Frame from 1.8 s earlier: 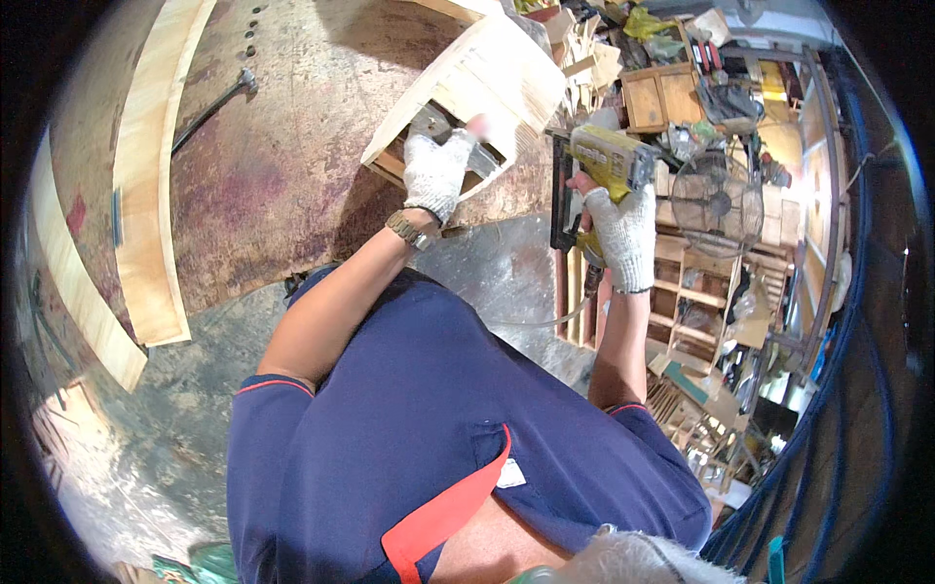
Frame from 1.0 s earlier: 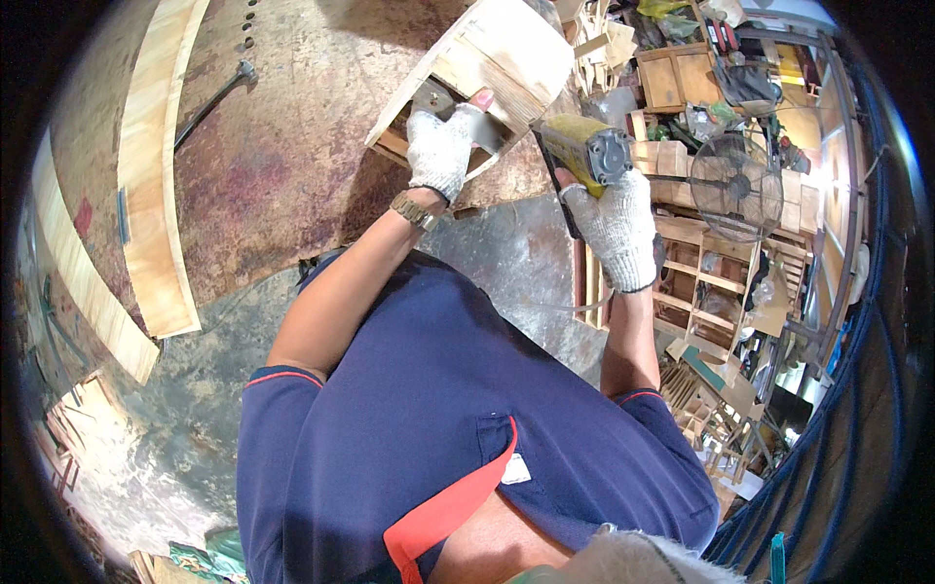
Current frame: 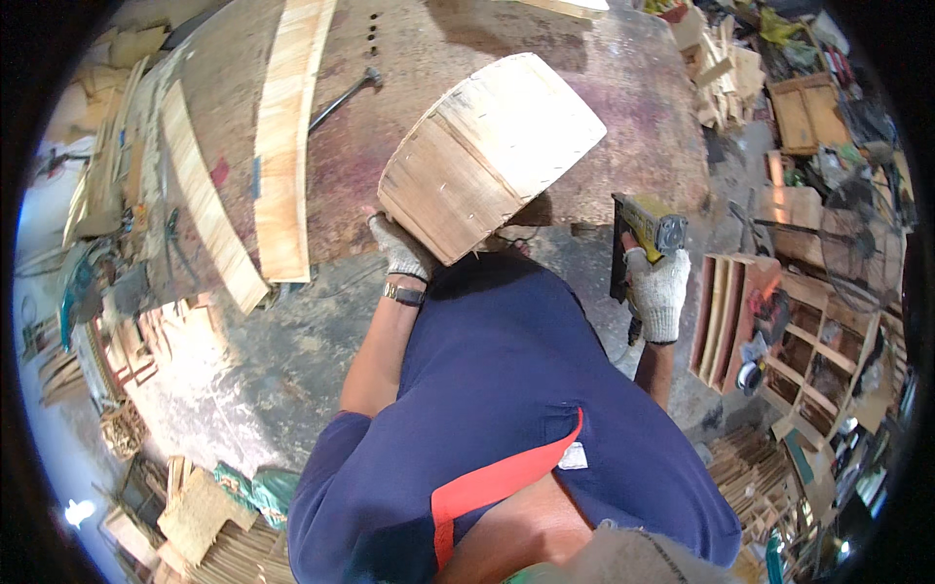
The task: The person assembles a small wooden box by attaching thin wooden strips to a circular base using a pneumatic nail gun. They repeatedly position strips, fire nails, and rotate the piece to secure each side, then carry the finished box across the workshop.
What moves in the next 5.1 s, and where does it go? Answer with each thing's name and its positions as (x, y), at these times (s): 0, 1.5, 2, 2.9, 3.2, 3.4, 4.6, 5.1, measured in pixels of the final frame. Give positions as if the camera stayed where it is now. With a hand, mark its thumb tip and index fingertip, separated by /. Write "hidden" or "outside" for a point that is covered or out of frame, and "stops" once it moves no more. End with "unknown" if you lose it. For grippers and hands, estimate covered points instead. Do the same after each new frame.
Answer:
oval wooden box frame: (489, 153) (460, 125) stops
yellow pneumatic nail gun: (646, 237) (621, 175) stops
thin plywood strip: (205, 204) (205, 204) (219, 228) (313, 183) (502, 242) (509, 241) (481, 160) (464, 244)
left hand: (365, 201)/(407, 185) (384, 180)/(422, 156) (264, 297)/(270, 292) (402, 297)/(401, 250) (441, 333)/(442, 311) (390, 259)/(378, 230) (472, 231)/(435, 180) (447, 205)/(409, 149)
right hand: (626, 239)/(636, 238) (480, 155)/(479, 115) (529, 152)/(564, 110) (553, 224)/(513, 154) (522, 240)/(529, 222) (524, 265)/(531, 238) (521, 186)/(534, 200) (487, 292)/(488, 269)

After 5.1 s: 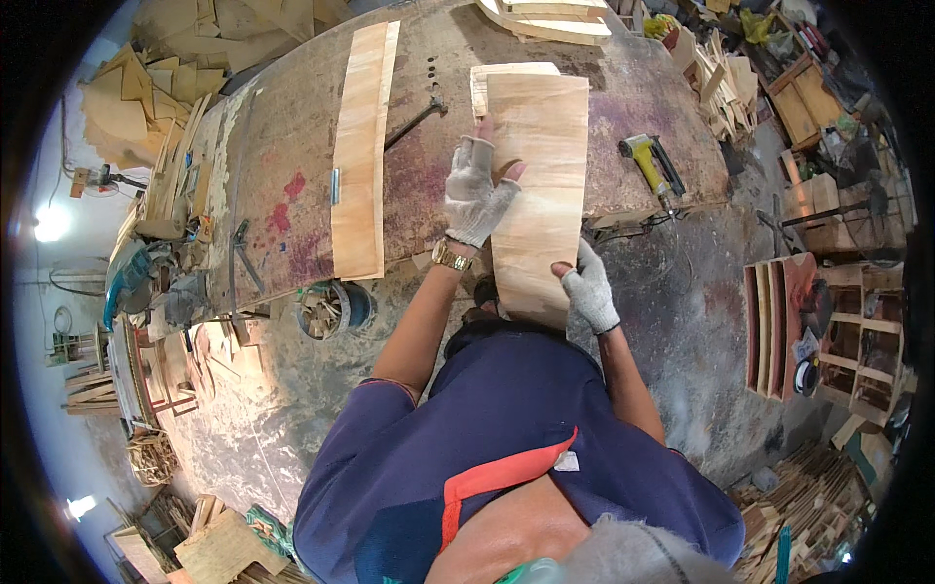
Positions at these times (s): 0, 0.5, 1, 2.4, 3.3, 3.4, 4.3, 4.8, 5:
thin plywood strip: (538, 197) (538, 215) (544, 235) (553, 225) (555, 231) (558, 233) (524, 221) (522, 179) (523, 175)
left hand: (520, 171)/(491, 119) (515, 176)/(498, 135) (517, 174)/(483, 136) (507, 181)/(485, 135) (517, 180)/(503, 141) (527, 180)/(507, 141) (571, 121)/(539, 82) (559, 86)/(532, 56) (558, 85)/(527, 57)
right hand: (557, 260)/(555, 244) (561, 208)/(553, 228) (566, 213)/(561, 245) (543, 216)/(540, 230) (539, 208)/(538, 231) (541, 206)/(541, 232) (574, 163)/(573, 165) (530, 169)/(578, 136) (505, 156)/(563, 115)

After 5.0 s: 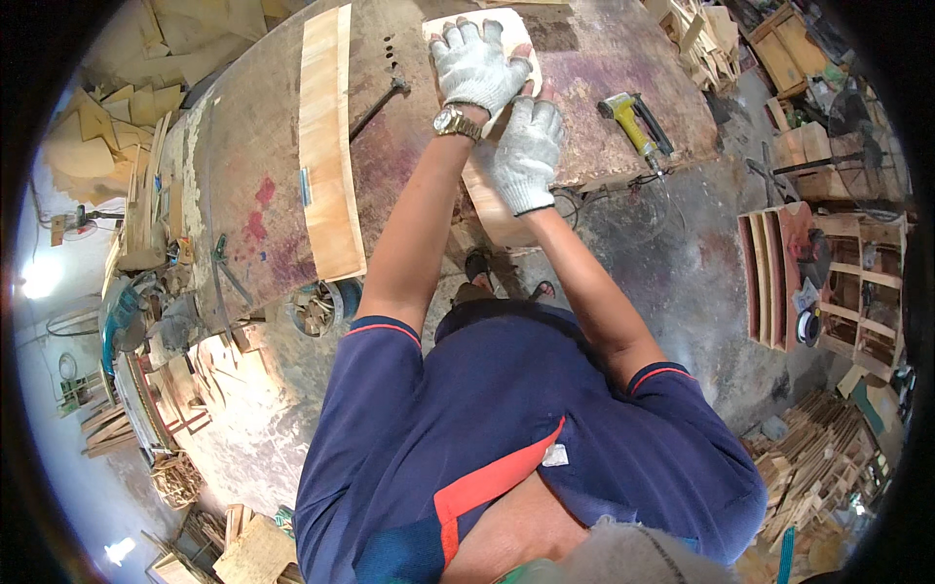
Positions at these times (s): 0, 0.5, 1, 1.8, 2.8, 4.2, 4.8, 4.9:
thin plywood strip: (494, 161) (501, 170) (503, 186) (505, 208) (498, 202) (487, 96) (498, 88) (501, 104)
left hand: (525, 51)/(488, 24) (537, 70)/(497, 23) (537, 67)/(500, 22) (544, 64)/(499, 27) (531, 58)/(503, 24) outside (514, 10)/outside (518, 24)/outside
right hand: (475, 134)/(533, 83) (495, 116)/(539, 83) (507, 110)/(543, 82) (500, 118)/(546, 86) (473, 157)/(535, 90) (432, 105)/(458, 57) (454, 160)/(472, 117) (462, 188)/(477, 145)

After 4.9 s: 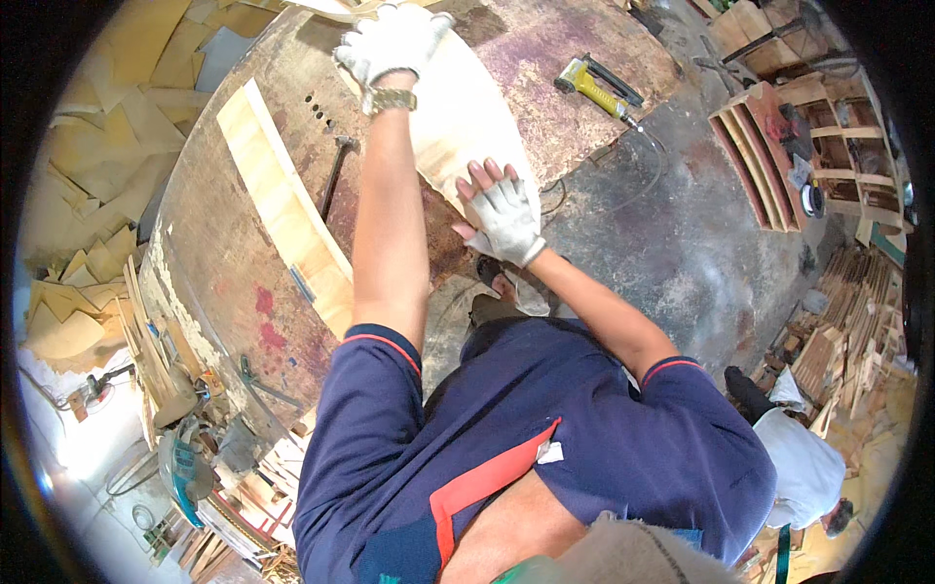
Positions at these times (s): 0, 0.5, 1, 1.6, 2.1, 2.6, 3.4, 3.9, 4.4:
oval wooden box frame: hidden (421, 86) (442, 138) (463, 148) (459, 149) (447, 150) (449, 174) (450, 173) (441, 192)
yellow pneumatic nail gun: (596, 86) (591, 85) (574, 83) (610, 115) (590, 109) (559, 94) (549, 101) (535, 94) (475, 96)
thin plywood strip: (465, 128) (484, 176) (489, 214) (512, 222) (510, 224) (512, 212) (530, 212) stops
left hand: (445, 35)/(394, 18) (519, 135)/(450, 102) (550, 202)/(485, 160) (562, 200)/(507, 160) (564, 194)/(507, 154) (548, 194)/(486, 162) (492, 189)/(419, 180) (491, 181)/(427, 177) (488, 174)/(426, 171)
right hand: (461, 227)/(459, 182) (599, 112)/(610, 97) (575, 98)/(581, 72) (625, 152)/(608, 112) (609, 148)/(591, 112) (570, 138)/(548, 97) (560, 142)/(533, 110) (547, 142)/(517, 105) (489, 155)/(458, 115)

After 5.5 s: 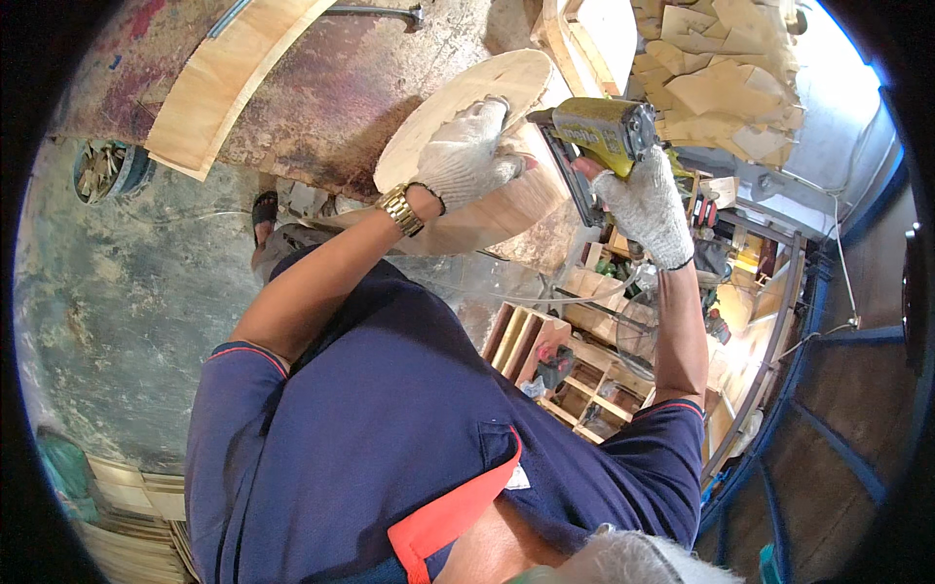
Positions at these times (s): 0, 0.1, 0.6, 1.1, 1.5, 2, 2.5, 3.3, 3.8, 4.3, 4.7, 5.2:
oval wooden box frame: (470, 131) (469, 131) (472, 130) (472, 126) (471, 124) (475, 122) (481, 128) (525, 126) (533, 128) (537, 120) (538, 114) (530, 109)
yellow pneumatic nail gun: (593, 139) (595, 139) (602, 146) (605, 156) (605, 153) (605, 166) (633, 141) (626, 175) (619, 181) (605, 192) (595, 198) (594, 199)
thin plywood strip: (482, 222) (482, 224) (475, 223) (474, 220) (473, 220) (471, 217) (477, 218) (489, 212) (470, 214) (468, 211) (472, 206) (474, 201)
left hand: (532, 165)/(500, 109) (536, 160)/(504, 114) (503, 174)/(479, 124) (524, 167)/(482, 119) (539, 166)/(494, 129) (528, 179)/(495, 105) (510, 188)/(489, 114) (492, 185)/(540, 149) (521, 171)/(530, 141) (540, 154)/(546, 126) (546, 142)/(553, 119) (558, 131)/(571, 112)
right hand: (582, 159)/(593, 128) (576, 169)/(587, 136) (583, 177)/(590, 140) (582, 182)/(590, 155) (580, 178)/(589, 145) (581, 192)/(595, 155) (616, 167)/(623, 129) (617, 195)/(617, 171) (606, 197)/(614, 175) (594, 210)/(603, 191) (582, 222)/(594, 210) (580, 224)/(592, 205)

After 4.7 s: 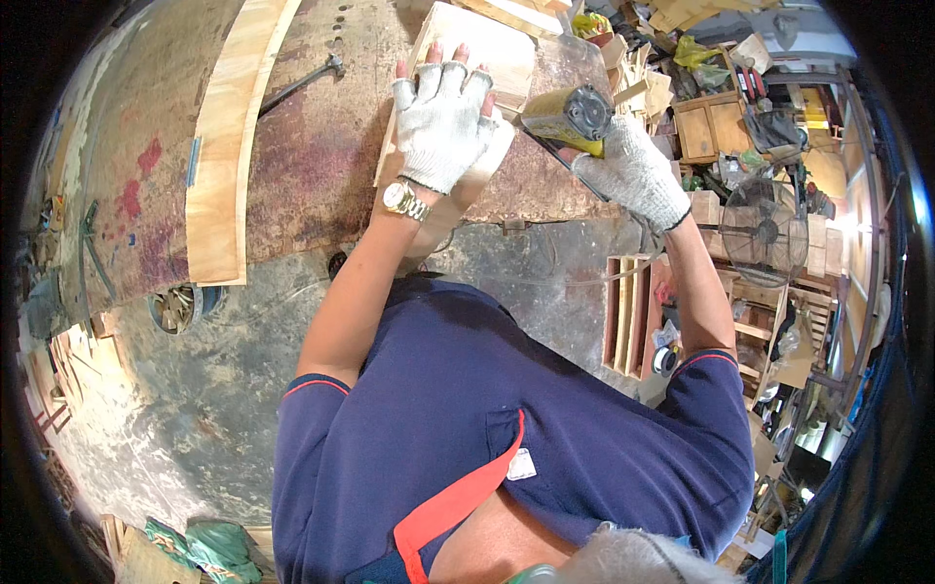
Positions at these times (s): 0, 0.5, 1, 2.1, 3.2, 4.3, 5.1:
oval wooden box frame: (460, 80) (452, 80) (439, 75) (425, 85) (428, 74) (434, 60) (441, 52)
yellow pneumatic nail gun: (565, 123) (566, 124) (574, 58) (515, 16) outside (531, 0) (529, 25)
thin plywood strip: (456, 197) (456, 191) (419, 174) (423, 183) (426, 168) (444, 142) (454, 124)
left hand: (486, 99)/(478, 75) (493, 81)/(491, 56) (498, 131)/(491, 94) (502, 124)/(494, 85) (502, 97)/(513, 70) (527, 86)/(533, 67) (539, 94)/(538, 88)
right hand: (563, 155)/(576, 135) (566, 159)/(570, 131) (572, 86)/(571, 65) (525, 38)/(514, 20) (535, 26)/(519, 10) (528, 33)/(523, 6) (529, 55)/(516, 26)

